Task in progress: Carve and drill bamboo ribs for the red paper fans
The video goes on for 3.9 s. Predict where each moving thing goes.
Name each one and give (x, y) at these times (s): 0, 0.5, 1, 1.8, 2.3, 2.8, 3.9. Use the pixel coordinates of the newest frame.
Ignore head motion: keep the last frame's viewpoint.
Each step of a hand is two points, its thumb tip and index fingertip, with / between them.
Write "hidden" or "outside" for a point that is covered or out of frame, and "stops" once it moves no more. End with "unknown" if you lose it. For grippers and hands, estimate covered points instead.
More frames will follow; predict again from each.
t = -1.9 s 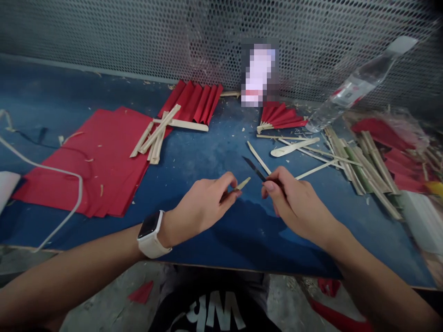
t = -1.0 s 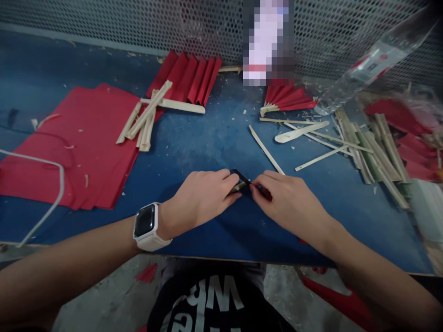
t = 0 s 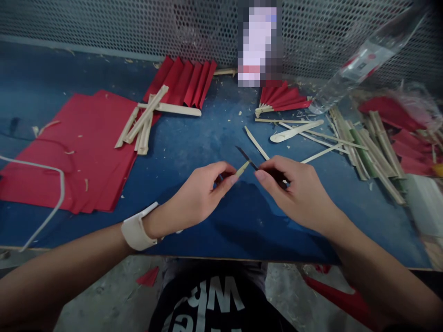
black and red utility knife: (258, 169) (253, 181) (252, 184) (246, 185) (243, 178) (244, 180) (246, 182)
left hand: (238, 177)/(236, 180) (240, 176)/(243, 193) (247, 182)/(248, 195) (244, 183)/(241, 193) (242, 177)/(239, 189) (243, 178)/(241, 188) (242, 181)/(238, 190)
right hand: (256, 172)/(258, 179) (251, 186)/(260, 202) (251, 189)/(256, 203) (245, 189)/(256, 207) (245, 183)/(253, 200) (245, 183)/(252, 197) (245, 186)/(254, 203)

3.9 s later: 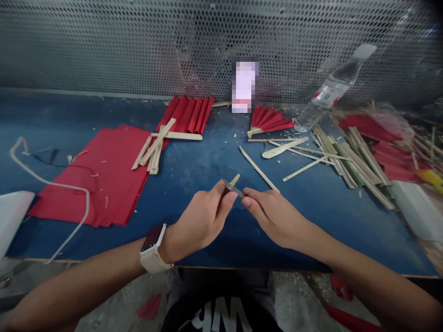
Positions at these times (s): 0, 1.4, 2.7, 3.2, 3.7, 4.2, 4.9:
left hand: (235, 192)/(234, 201) (237, 192)/(236, 198) (237, 190)/(234, 208) (241, 194)/(232, 207) (242, 199)/(240, 199) (236, 197)/(241, 197) (230, 194)/(234, 187)

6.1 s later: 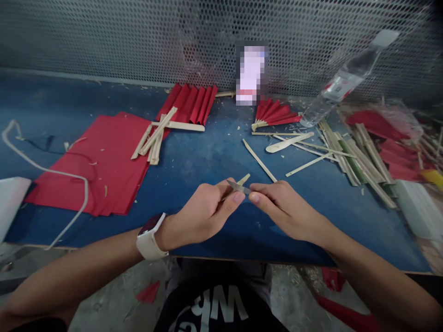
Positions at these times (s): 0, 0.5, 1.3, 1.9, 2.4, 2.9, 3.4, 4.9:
left hand: (243, 191)/(232, 207) (240, 190)/(234, 210) (250, 190)/(234, 210) (240, 188)/(231, 208) (236, 188)/(238, 197) (233, 186)/(237, 192) stops

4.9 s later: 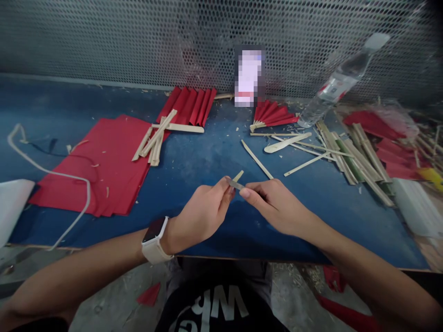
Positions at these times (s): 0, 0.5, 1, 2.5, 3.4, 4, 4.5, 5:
short bamboo strip: (235, 179) (239, 180) (235, 178) (237, 180) (222, 168) (234, 177) (245, 190) (245, 189)
black and red utility knife: (241, 187) (240, 186) (241, 186) (239, 187) (249, 176) (279, 174) (280, 176) (273, 178)
left hand: (231, 184)/(235, 192) (234, 187)/(237, 196) (233, 184)/(233, 196) (234, 187)/(237, 194) (223, 172)/(223, 191) (231, 181)/(238, 195) (241, 194)/(244, 210) (243, 192)/(238, 211)
right hand: (235, 190)/(257, 207) (237, 189)/(257, 207) (237, 189)/(263, 206) (235, 190)/(260, 209) (244, 176)/(267, 198) (251, 180)/(257, 183) (247, 186)/(246, 197) (248, 183)/(243, 190)

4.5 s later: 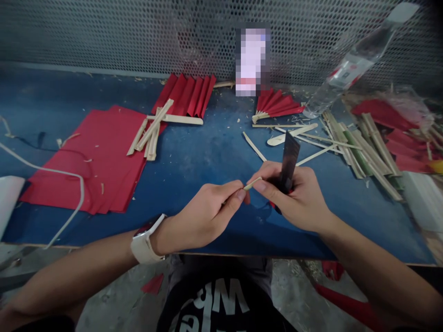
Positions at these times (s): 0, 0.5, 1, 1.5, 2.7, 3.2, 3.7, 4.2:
short bamboo strip: (248, 186) (248, 185) (248, 185) (247, 184) (245, 178) stops
black and red utility knife: (287, 171) (279, 173) (278, 174) (283, 172) (252, 190) stops
right hand: (250, 182)/(249, 194) (251, 179)/(246, 186) (252, 176)/(245, 186) (248, 181)/(245, 189) (248, 196)/(240, 197) (248, 195)/(234, 193) (248, 198)/(234, 194) (243, 198)/(244, 202)

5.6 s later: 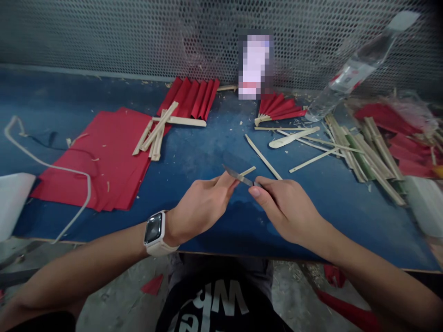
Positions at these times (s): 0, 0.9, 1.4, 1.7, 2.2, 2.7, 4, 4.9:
left hand: (233, 181)/(240, 174) (234, 179)/(233, 196) (240, 187)/(238, 204) (242, 188)/(237, 210) (244, 188)/(236, 211) (236, 187)/(240, 191) (238, 186)/(243, 196) (235, 184)/(237, 195)

